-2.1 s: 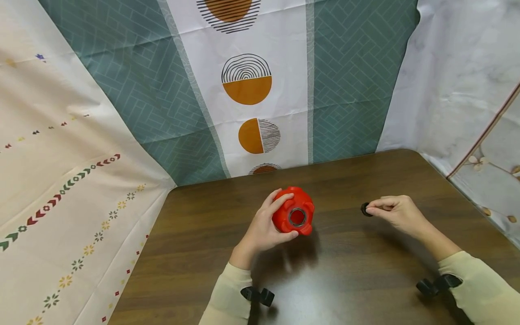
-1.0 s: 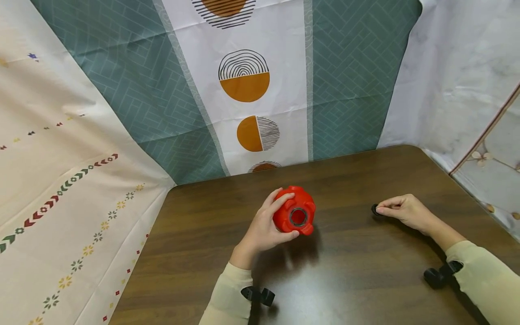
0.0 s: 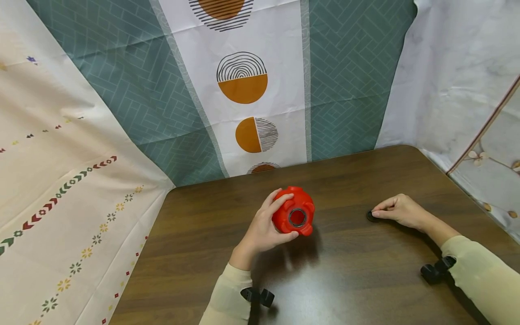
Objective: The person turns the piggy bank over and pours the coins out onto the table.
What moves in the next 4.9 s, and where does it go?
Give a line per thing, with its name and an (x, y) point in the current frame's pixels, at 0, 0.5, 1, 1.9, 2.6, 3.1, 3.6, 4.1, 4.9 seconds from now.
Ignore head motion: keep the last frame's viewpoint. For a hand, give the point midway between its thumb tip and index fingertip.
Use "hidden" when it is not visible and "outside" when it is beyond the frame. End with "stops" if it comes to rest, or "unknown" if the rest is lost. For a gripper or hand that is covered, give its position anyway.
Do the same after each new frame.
right hand: (372, 214) (371, 206) (330, 205) (301, 208) (299, 208) (299, 207) (299, 207) (296, 208) (295, 210)

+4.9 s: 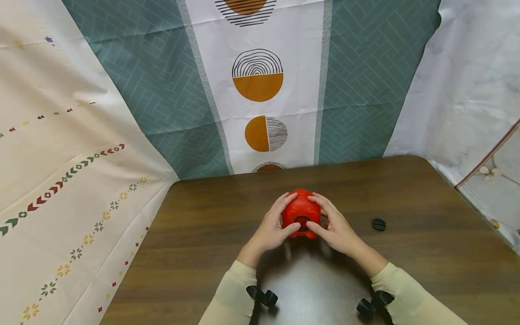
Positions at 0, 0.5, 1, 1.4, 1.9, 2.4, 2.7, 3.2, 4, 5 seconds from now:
red piggy bank: (301, 214) (303, 206) (301, 214) (302, 216) (304, 204) (302, 214) (300, 209) (305, 206) stops

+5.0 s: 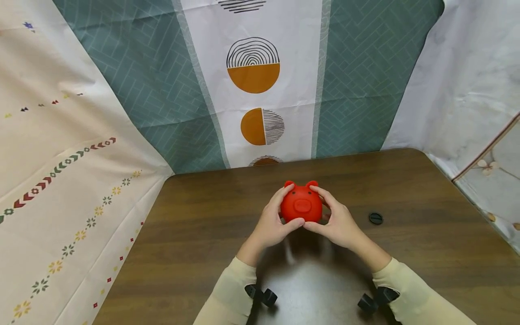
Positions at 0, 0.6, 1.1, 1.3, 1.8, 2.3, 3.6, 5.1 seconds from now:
right hand: (305, 205) (305, 206) (311, 198) (312, 196) (307, 200) stops

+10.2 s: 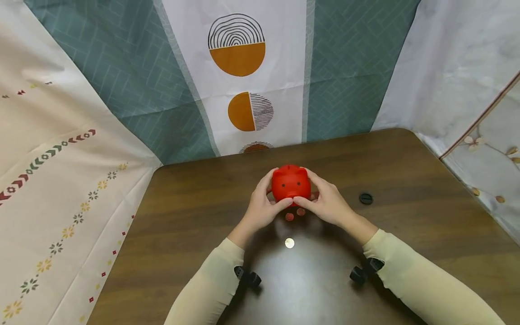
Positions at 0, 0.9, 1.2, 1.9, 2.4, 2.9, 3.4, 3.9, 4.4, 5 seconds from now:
red piggy bank: (291, 184) (291, 184) (290, 178) (287, 185) (286, 181) (287, 174) (287, 181) (289, 178) (288, 175) (287, 180)

